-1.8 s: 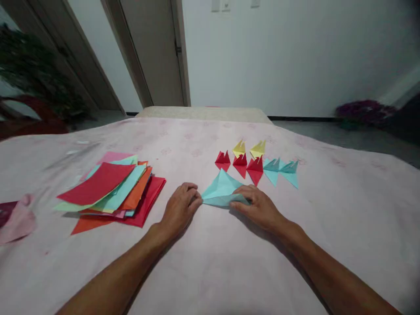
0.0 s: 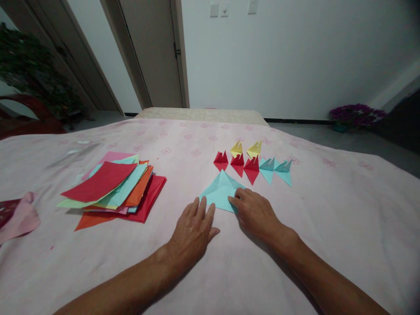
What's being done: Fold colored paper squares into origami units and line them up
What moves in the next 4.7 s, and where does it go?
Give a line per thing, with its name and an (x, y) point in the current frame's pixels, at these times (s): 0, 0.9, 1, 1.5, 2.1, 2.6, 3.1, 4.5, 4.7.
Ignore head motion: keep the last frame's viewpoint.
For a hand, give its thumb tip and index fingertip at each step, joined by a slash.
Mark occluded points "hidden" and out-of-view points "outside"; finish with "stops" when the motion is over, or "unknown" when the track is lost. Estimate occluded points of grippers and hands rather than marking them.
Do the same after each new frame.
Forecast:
light blue paper square: (222, 192) (230, 212) (232, 211) (230, 214) (231, 214) (231, 217) (232, 219) stops
left hand: (215, 229)/(214, 207) (214, 234)/(218, 215) (214, 233)/(218, 214) (209, 225)/(215, 209) (208, 222)/(215, 207) (209, 220)/(216, 206) (209, 220)/(216, 206) (211, 203)/(204, 184) (233, 232)/(214, 189)
right hand: (241, 206)/(233, 206) (243, 212)/(245, 202) (240, 200)/(244, 189) (237, 205)/(228, 197) (234, 200)/(227, 194) (228, 205)/(222, 202) unknown

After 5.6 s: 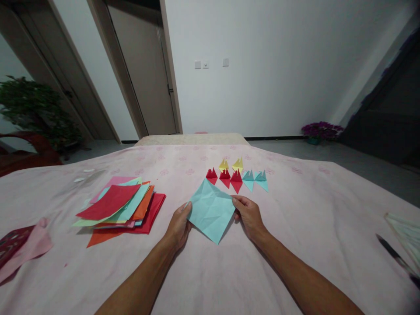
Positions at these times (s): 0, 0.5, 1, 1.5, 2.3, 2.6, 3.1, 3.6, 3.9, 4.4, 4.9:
light blue paper square: (212, 211) (211, 208) (212, 209) (203, 218) (205, 230) (205, 228) (203, 216) (203, 213) (202, 211) (200, 215) (207, 205)
left hand: (195, 203)/(199, 202) (196, 203)/(200, 203) (201, 207)/(201, 201) (188, 209)/(180, 192) (201, 258)/(201, 220) (199, 252)/(203, 224) (190, 225)/(187, 230) (188, 225)/(196, 214) (202, 244)/(209, 223) (184, 244)/(185, 218) (182, 208)/(181, 208)
right hand: (233, 199)/(230, 199) (232, 199)/(233, 191) (229, 201)/(229, 194) (220, 234)/(211, 232) (218, 231)/(205, 222) (219, 229)/(208, 224) (218, 214)/(220, 219) (219, 209)/(223, 207) (211, 215)/(212, 197) (224, 206)/(221, 199) (223, 200)/(223, 205)

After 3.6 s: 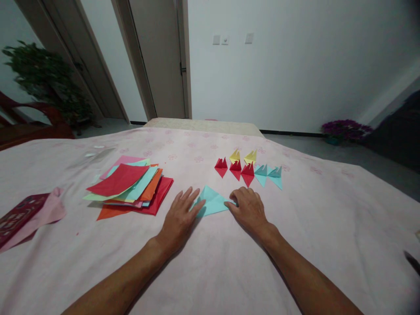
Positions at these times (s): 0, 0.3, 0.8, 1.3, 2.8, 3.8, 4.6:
light blue paper square: (212, 203) (211, 201) (208, 204) (218, 196) (207, 219) (205, 211) (209, 216)
left hand: (196, 213)/(205, 204) (209, 234)/(218, 214) (191, 231)/(193, 205) (193, 197)/(190, 196) (189, 216)/(203, 216) (207, 195)/(203, 196) (207, 213)/(204, 207)
right hand: (229, 201)/(233, 200) (220, 206)/(222, 188) (234, 198)/(231, 191) (237, 194)/(235, 198) (226, 225)/(214, 227) (223, 208)/(219, 210) (223, 229)/(217, 228)

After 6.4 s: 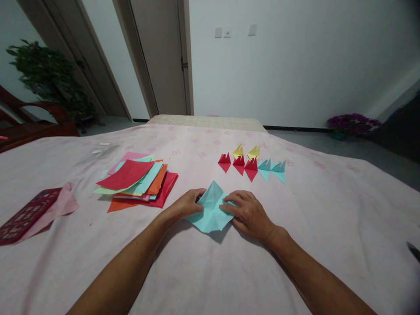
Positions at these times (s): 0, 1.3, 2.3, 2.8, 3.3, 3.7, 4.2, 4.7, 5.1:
light blue paper square: (212, 209) (219, 197) (214, 205) (217, 202) (221, 209) (235, 187) (233, 191) (228, 192) (223, 192)
left hand: (200, 211)/(215, 200) (213, 212)/(213, 194) (210, 195)/(206, 188) (216, 199)/(219, 193) (223, 205)/(228, 199) (199, 179)/(207, 180) (220, 200)/(215, 181) (222, 199)/(216, 183) (205, 188)/(212, 181)
right hand: (233, 215)/(221, 208) (230, 198)/(231, 204) (238, 209)/(227, 197) (229, 204)/(225, 205) (232, 198)/(230, 190) (245, 181)/(246, 185) (241, 185)/(242, 190) (235, 187)/(238, 192) (233, 192)/(237, 197)

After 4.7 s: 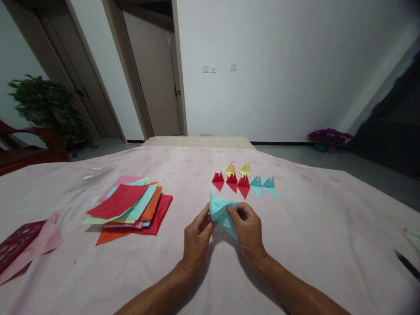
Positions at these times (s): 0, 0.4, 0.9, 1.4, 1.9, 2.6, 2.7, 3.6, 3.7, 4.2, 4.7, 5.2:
light blue paper square: (222, 213) (216, 213) (211, 221) (210, 217) (223, 210) (221, 218) (221, 218) (209, 212) (210, 213) (214, 210) (217, 206) (213, 205)
left hand: (216, 220)/(210, 204) (199, 210)/(206, 202) (206, 216)/(205, 210) (201, 205)/(202, 205) (215, 219)/(209, 198) (214, 217)/(215, 210) (214, 216)/(216, 212) (205, 209)/(206, 209) (205, 209)/(208, 210) (207, 212)/(210, 213) (211, 214)/(213, 211) (212, 214)/(210, 212)
right hand: (228, 207)/(231, 212) (226, 212)/(231, 217) (223, 218)/(225, 223) (224, 215)/(227, 220) (230, 205)/(233, 208) (225, 208)/(229, 211) (225, 208)/(229, 211) (226, 228)/(216, 217) (222, 228)/(213, 217) (220, 223)/(213, 217) (222, 210)/(223, 211) (218, 210)/(221, 200)

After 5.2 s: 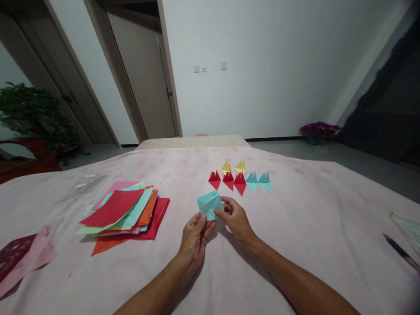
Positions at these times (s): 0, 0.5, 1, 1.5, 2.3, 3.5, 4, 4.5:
light blue paper square: (210, 205) (211, 213) (205, 210) (198, 205) (207, 201) (202, 205) (196, 202) (196, 200)
left hand: (209, 214)/(208, 212) (210, 212)/(211, 211) (205, 212)/(205, 209) (196, 208)/(197, 205) (196, 211)/(195, 199) (198, 207)/(199, 211) (191, 206)/(194, 209) (193, 205)/(195, 206)
right hand: (215, 209)/(218, 199) (215, 210)/(217, 215) (223, 183)/(219, 188) (203, 203)/(203, 214) (217, 199)/(214, 211) (209, 206)/(210, 198) (209, 211)/(207, 202) (210, 211)/(206, 201)

